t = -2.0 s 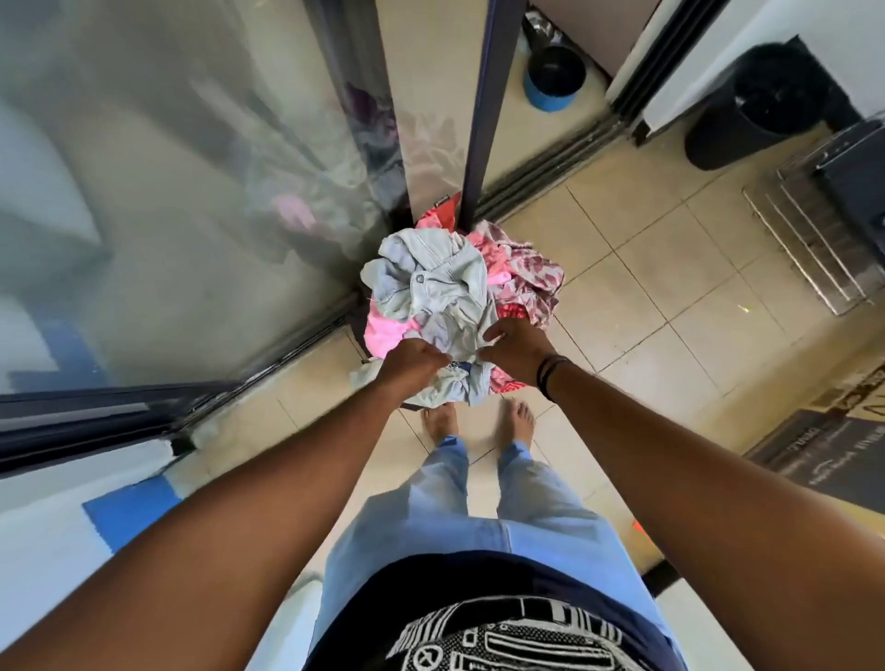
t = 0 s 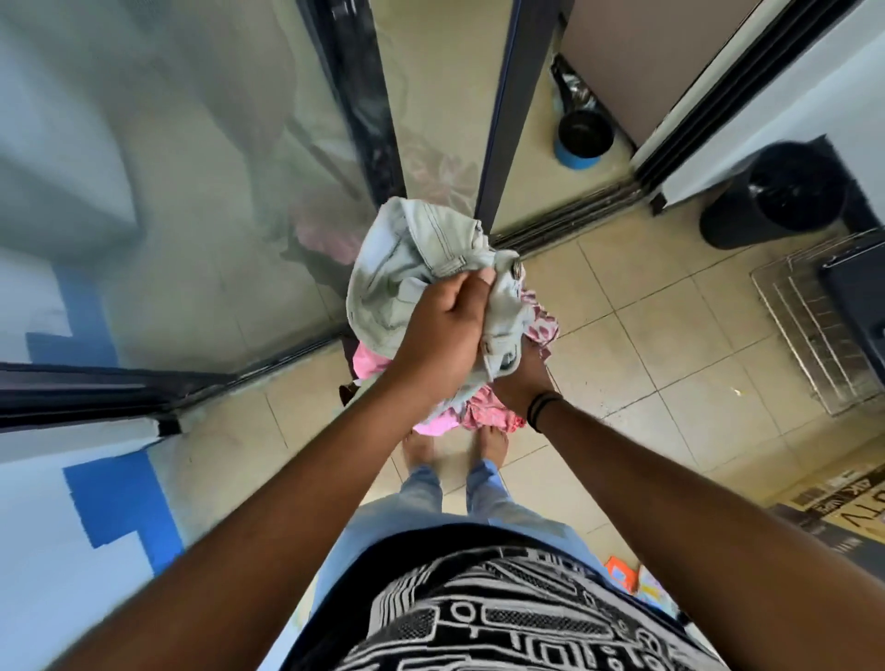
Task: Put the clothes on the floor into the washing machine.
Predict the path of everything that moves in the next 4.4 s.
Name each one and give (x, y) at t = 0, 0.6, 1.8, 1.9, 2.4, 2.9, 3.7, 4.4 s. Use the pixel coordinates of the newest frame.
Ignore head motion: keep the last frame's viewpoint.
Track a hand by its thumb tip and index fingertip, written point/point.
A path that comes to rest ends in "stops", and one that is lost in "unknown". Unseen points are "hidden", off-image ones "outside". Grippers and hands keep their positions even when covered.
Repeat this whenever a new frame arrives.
pale grey-green jeans: (415, 270) (457, 298) (532, 361) (540, 368) (511, 321) (561, 275) (460, 327) (471, 408)
left hand: (486, 269)/(501, 299) (339, 328)/(343, 310) (501, 363)/(498, 268) (509, 365)/(506, 277) (503, 302)/(455, 256) (574, 283)/(514, 239) (461, 391)/(368, 231) (519, 477)/(330, 289)
right hand: (484, 360)/(483, 341) (526, 306)/(547, 324) (547, 315)/(515, 334) (542, 331)/(532, 342) (625, 281)/(619, 265) (474, 373)/(542, 288) (490, 276)/(505, 265) (481, 280)/(420, 309)

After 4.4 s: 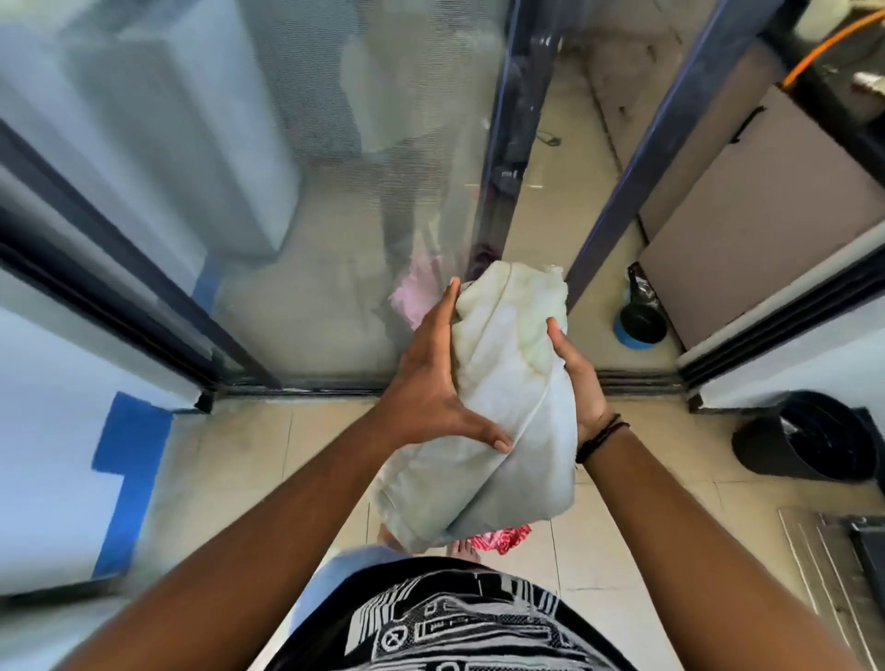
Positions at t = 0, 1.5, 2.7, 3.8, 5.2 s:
pale grey-green jeans: (501, 394) hidden outside outside hidden

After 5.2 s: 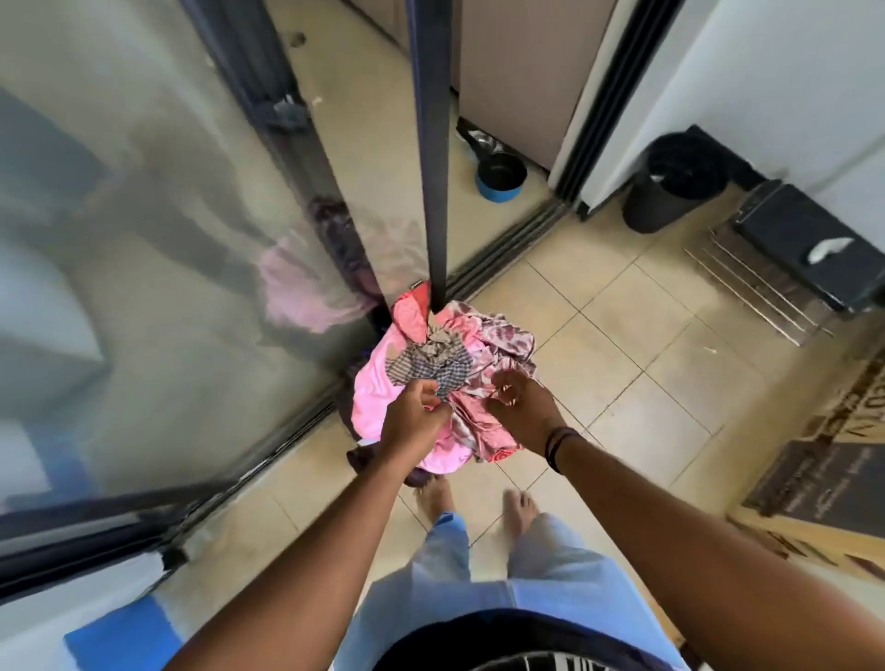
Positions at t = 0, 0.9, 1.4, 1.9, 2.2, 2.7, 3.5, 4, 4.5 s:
small checkered cloth: (431, 361) (431, 355) (434, 343) (474, 324) (470, 319) (296, 549) outside outside hidden
left hand: (451, 404)/(442, 388) (452, 375)/(445, 363) (462, 363)/(450, 346) (462, 358)/(457, 350) (422, 390)/(431, 388) outside unknown
right hand: (486, 404)/(487, 389) (461, 363)/(468, 365) (456, 336)/(459, 339) (490, 259)/(506, 262) (486, 211)/(513, 207) (267, 493)/(285, 507) unknown

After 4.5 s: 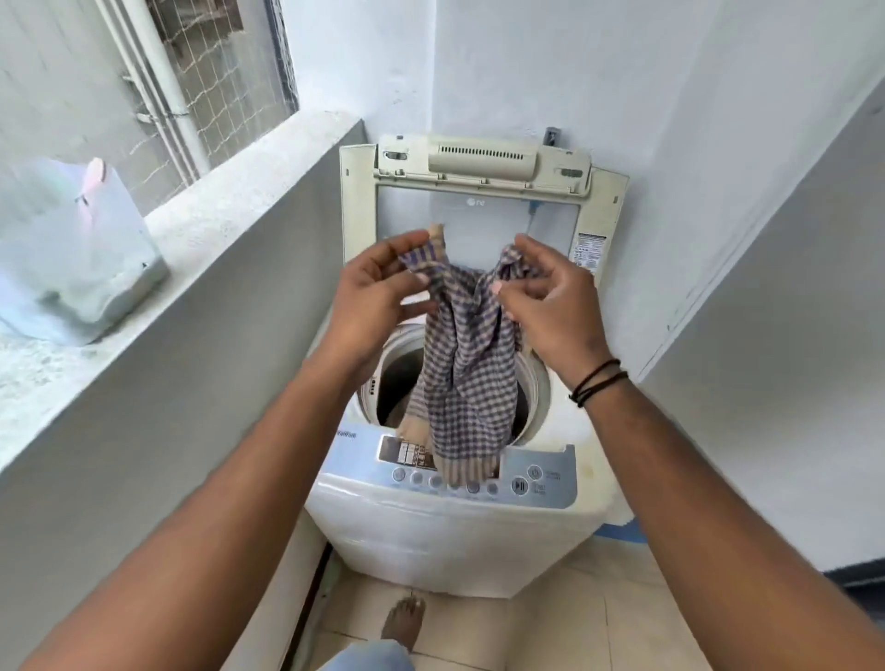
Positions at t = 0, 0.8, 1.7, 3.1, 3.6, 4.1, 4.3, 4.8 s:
small checkered cloth: (463, 362) (448, 396) (458, 403) hidden hidden hidden hidden hidden
left hand: (421, 288)/(428, 244) (428, 380)/(438, 366) (451, 407)/(452, 376) outside unknown
right hand: (496, 282)/(519, 234) (469, 390)/(476, 373) (472, 404)/(484, 394) outside unknown

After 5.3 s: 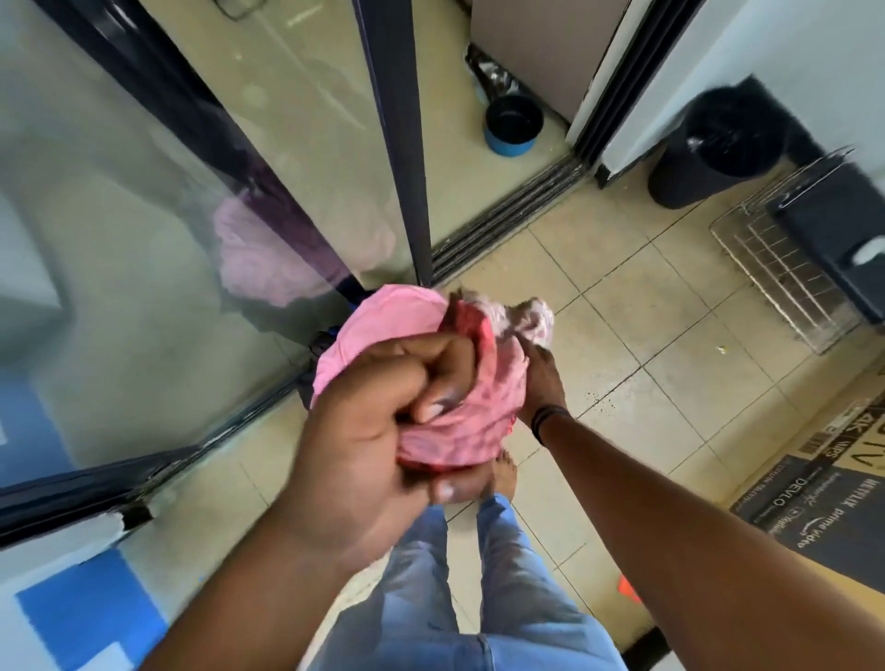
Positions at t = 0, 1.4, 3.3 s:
pink and red leaf-patterned sheet: (477, 380) (463, 414) hidden
left hand: (471, 386)/(432, 425) (515, 345)/(551, 378) unknown
right hand: (512, 369)/(508, 333) (463, 538)/(552, 353) unknown

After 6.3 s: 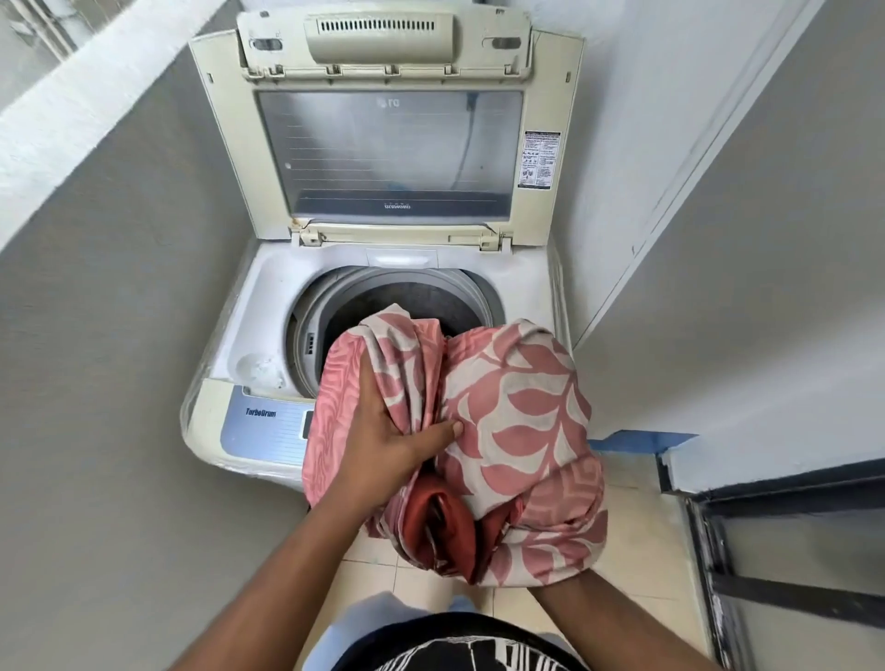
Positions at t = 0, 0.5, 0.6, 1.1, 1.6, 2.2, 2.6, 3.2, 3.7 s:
pink and red leaf-patterned sheet: (463, 443) (431, 369) (417, 336) (384, 317) (397, 347) (421, 357) (421, 357) hidden hidden
left hand: (453, 428)/(388, 345) (413, 333)/(352, 261) (403, 295)/(338, 223) (382, 301)/(374, 276) (386, 321)/(385, 297) (574, 444)/(586, 401) outside outside outside

